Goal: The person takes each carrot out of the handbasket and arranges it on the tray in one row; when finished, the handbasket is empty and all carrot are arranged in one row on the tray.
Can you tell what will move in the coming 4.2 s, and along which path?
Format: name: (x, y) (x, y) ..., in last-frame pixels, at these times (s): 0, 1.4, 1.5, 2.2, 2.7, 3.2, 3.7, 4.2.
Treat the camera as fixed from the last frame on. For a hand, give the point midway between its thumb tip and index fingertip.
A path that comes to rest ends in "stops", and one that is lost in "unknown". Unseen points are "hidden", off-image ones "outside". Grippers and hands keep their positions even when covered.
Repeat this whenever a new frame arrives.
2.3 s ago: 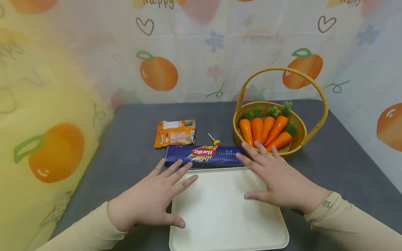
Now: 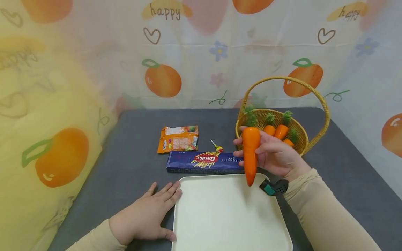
orange toy carrot: (251, 153) (184, 218) stops
right hand: (242, 140) (189, 209) (191, 208) (230, 142) (256, 109) (260, 117) (248, 123) (238, 128)

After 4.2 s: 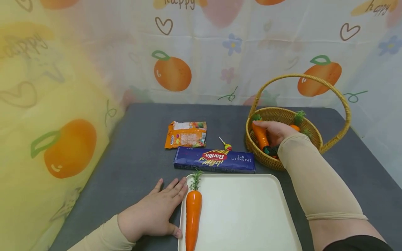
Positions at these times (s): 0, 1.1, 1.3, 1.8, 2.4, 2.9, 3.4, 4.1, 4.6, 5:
orange toy carrot: (261, 135) (272, 131) (268, 142) (237, 189) (214, 216) (209, 218) stops
orange toy carrot: (287, 143) (287, 143) (287, 143) (287, 143) (287, 143) (287, 143) (287, 143) (274, 136) (270, 132) (267, 129)
right hand: (248, 127) (258, 114) (253, 124) (221, 167) (213, 193) (223, 191) (287, 114) (289, 124) unknown

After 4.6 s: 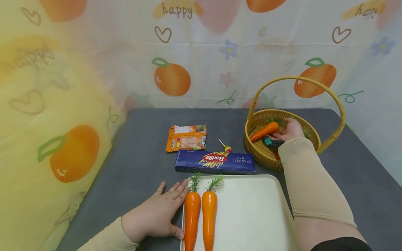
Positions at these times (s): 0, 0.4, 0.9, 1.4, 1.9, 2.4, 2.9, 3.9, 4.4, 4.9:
orange toy carrot: (267, 132) (265, 129) (267, 124) (268, 131) (256, 167) (238, 210) (225, 217) (234, 219) stops

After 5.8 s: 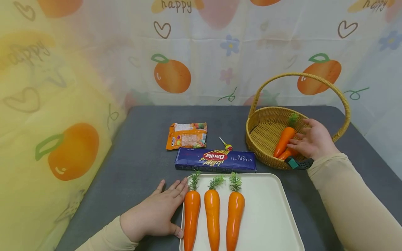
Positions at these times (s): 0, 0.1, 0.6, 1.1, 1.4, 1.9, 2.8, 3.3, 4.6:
orange toy carrot: (285, 141) (281, 139) (267, 131) (261, 127) (263, 126) (272, 124) (279, 145) (269, 193) (244, 215)
right hand: (301, 125) (298, 125) (282, 123) (270, 121) (265, 116) (263, 110) (267, 124) (255, 170) (263, 178)

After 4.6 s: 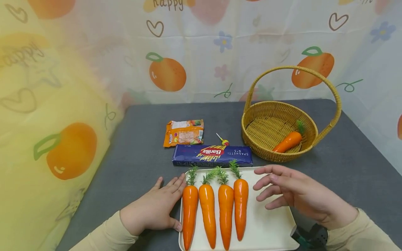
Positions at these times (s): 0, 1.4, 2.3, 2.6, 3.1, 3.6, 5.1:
orange toy carrot: (288, 142) (274, 137) (258, 126) (257, 125) (259, 121) (272, 119) (259, 204)
right hand: (258, 171) (293, 120) (264, 112) (251, 117) (250, 112) (263, 105) (257, 186)

